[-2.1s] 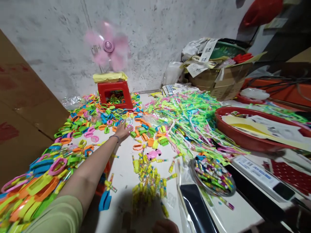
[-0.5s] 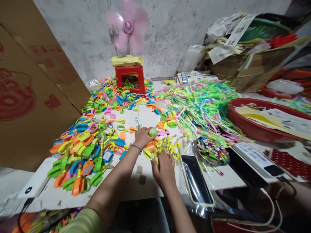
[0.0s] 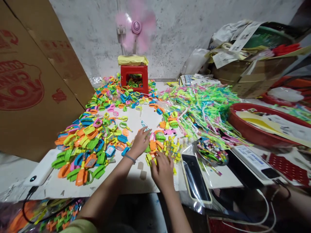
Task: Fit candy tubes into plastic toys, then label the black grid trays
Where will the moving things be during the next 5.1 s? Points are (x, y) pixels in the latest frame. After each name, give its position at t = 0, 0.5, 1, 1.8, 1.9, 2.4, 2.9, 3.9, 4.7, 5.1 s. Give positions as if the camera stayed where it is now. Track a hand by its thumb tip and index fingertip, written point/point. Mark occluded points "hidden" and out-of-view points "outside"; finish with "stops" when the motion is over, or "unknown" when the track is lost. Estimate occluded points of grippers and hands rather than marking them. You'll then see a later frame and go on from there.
pink toy watch: hidden (142, 144) (142, 144) (142, 144) (141, 144) (135, 151) (117, 182) (116, 190) (88, 154) (82, 144)
yellow candy tube: hidden hidden hidden (157, 176) (154, 177) (148, 172) (136, 189) (132, 189) (104, 148) hidden
left hand: (150, 136)/(152, 130) (132, 130)/(131, 124) (128, 126)/(128, 122) (139, 146)/(142, 140) (141, 146)/(143, 143) (141, 155)/(141, 154) (117, 173)/(124, 165) (122, 197)/(125, 180) (97, 155)/(95, 146) (137, 158)/(142, 152)
right hand: (154, 160)/(153, 158) (154, 161)/(153, 160) (153, 161)/(153, 160) (157, 178)/(154, 172) (154, 179)/(150, 173) (148, 177)/(146, 169) (135, 190)/(133, 185) (135, 193)/(132, 192) (147, 181)/(149, 171) (156, 169)/(155, 163)

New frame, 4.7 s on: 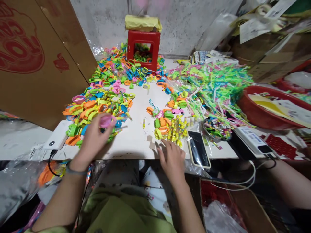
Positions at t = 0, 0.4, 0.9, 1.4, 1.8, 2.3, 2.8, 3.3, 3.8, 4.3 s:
pink toy watch: (107, 121) (100, 112) (91, 102) (91, 102) (91, 102) (91, 102) (91, 102) (91, 102) hidden hidden
yellow toy watch: (158, 133) (158, 133) (148, 136) (139, 148) (139, 149) (140, 155) (140, 155) (134, 157) (88, 97) (92, 104)
yellow candy tube: hidden hidden (163, 135) (152, 150) (151, 157) (150, 155) (149, 155) hidden hidden hidden
left hand: (114, 123)/(111, 115) (150, 130)/(154, 125) (151, 140)/(150, 137) (145, 155)/(142, 144) (140, 155)/(140, 143) (147, 162)/(147, 146) (148, 164)/(148, 146) (144, 161)/(144, 158) (108, 107)/(100, 95) (151, 125)/(153, 121)
right hand: (159, 148)/(161, 141) (166, 141)/(164, 136) (164, 138)/(164, 137) (153, 152)/(151, 149) (150, 158)/(148, 154) (153, 158)/(150, 155) (154, 158)/(150, 157) (145, 161)/(146, 168) (165, 141)/(161, 138) (159, 142)/(157, 141)

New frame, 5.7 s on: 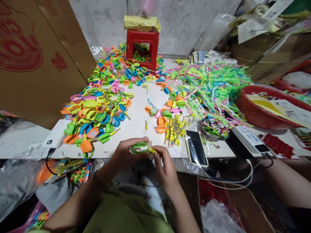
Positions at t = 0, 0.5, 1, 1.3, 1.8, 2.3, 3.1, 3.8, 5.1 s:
orange toy watch: (160, 129) (160, 129) (160, 129) (161, 129) (153, 142) (149, 148) (143, 155) (145, 154) (150, 165)
yellow candy tube: hidden hidden hidden (160, 146) (166, 147) (161, 151) (153, 157) (157, 156) hidden
left hand: (150, 155)/(147, 141) (145, 154)/(147, 146) (119, 103)/(117, 93) (164, 133)/(164, 126) (157, 148)/(156, 138) (154, 154)/(154, 143) (151, 158)/(150, 158) (152, 160)/(151, 152) (153, 170)/(156, 155)
right hand: (156, 153)/(151, 148) (146, 157)/(146, 159) (159, 145)/(160, 145) (164, 147)/(161, 144) (167, 149)/(164, 145) (162, 153)/(160, 152) (154, 160)/(154, 163) (156, 157)/(157, 157) (164, 164)/(162, 166)

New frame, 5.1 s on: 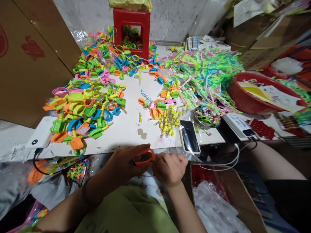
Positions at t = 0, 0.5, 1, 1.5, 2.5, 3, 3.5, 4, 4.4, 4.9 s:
orange toy watch: (143, 157) (145, 159) (142, 157) (107, 119) (71, 81) (71, 81) (71, 81) (71, 81) hidden hidden
yellow candy tube: hidden (160, 158) (154, 157) (126, 118) hidden hidden hidden hidden hidden hidden
orange toy watch: (154, 113) (154, 113) (154, 113) (154, 113) (152, 120) (143, 140) (140, 143) (95, 105) (88, 102) (88, 102)
yellow candy tube: hidden hidden hidden hidden (168, 138) (157, 145) (150, 146) (110, 105) hidden hidden
left hand: (147, 162)/(149, 147) (147, 165)/(155, 150) (147, 163)/(148, 148) (117, 120)/(112, 109) (156, 124)/(154, 115) (148, 147)/(147, 135) (144, 149)/(144, 137) (104, 106)/(97, 98) (130, 98)/(131, 90) (147, 102)/(148, 97)
right hand: (157, 155)/(156, 157) (158, 156)/(160, 155) (154, 155)/(155, 156) (157, 142)/(158, 135) (169, 140)/(166, 137) (157, 146)/(155, 144) (150, 150)/(150, 147) (157, 131)/(158, 125) (154, 128)/(155, 127) (160, 135)/(159, 134)

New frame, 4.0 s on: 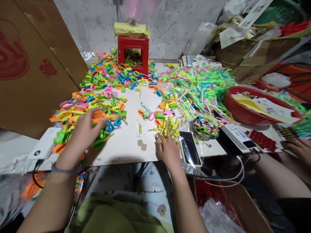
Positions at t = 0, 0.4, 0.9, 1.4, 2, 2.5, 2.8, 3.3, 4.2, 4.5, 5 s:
orange toy watch: (99, 116) (92, 114) (92, 114) (92, 114) (92, 114) (92, 114) hidden hidden hidden hidden hidden
green toy watch: (146, 115) (146, 115) (142, 112) (137, 145) (134, 150) (130, 152) (90, 99) hidden hidden hidden hidden
yellow candy tube: hidden hidden (156, 145) (152, 149) (147, 151) (140, 155) hidden hidden hidden hidden hidden
orange toy watch: (141, 112) (141, 112) (141, 112) (141, 112) (141, 112) (141, 112) (141, 112) (142, 111) (135, 147) (136, 156) (133, 160)
yellow candy tube: (140, 129) (140, 129) (140, 129) (140, 129) (140, 129) (140, 129) (140, 129) (143, 135) (151, 154) (149, 156) hidden
left hand: (106, 118)/(101, 110) (131, 110)/(132, 103) (146, 114)/(147, 109) (142, 147)/(140, 140) (141, 156)/(138, 140) (137, 151)/(136, 141) (100, 106)/(95, 95) (143, 110)/(144, 110) (143, 152)/(142, 143) (146, 164)/(145, 149) (143, 167)/(143, 164)
right hand: (156, 142)/(157, 136) (154, 140)/(155, 138) (159, 146)/(159, 145) (151, 150)/(149, 144) (148, 155)/(145, 154) (141, 157)/(140, 157) (140, 137)/(139, 132) (142, 137)/(141, 134) (152, 157)/(148, 152) (150, 157)/(148, 154) (142, 167)/(144, 171)

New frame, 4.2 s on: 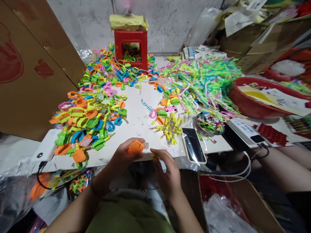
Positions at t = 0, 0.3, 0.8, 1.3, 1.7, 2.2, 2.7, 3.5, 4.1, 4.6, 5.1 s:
orange toy watch: (136, 147) (138, 156) (135, 161) (85, 94) hidden hidden hidden hidden hidden hidden hidden
pink toy watch: (153, 114) (153, 114) (153, 114) (153, 114) (155, 115) (143, 127) (140, 147) (142, 160) (137, 161) stops
yellow candy tube: hidden hidden hidden hidden hidden (159, 141) (149, 152) (152, 157) (151, 159) (145, 162) (146, 160)
left hand: (144, 153)/(143, 143) (148, 165)/(147, 149) (145, 168)/(145, 164) (105, 104)/(96, 92) (157, 118)/(157, 112) (147, 126)/(145, 118) (141, 148)/(143, 142) (146, 163)/(149, 160) (145, 166)/(148, 158) (138, 165)/(141, 160) (139, 164)/(144, 158)
right hand: (154, 158)/(150, 153) (152, 158)/(150, 154) (144, 167)/(146, 171) (156, 142)/(159, 141) (159, 140)/(161, 141) (163, 143)/(159, 140) (144, 151)/(143, 156) (147, 158)/(147, 164) (146, 162)/(142, 162) (143, 164)/(139, 163) (141, 163)/(139, 163)

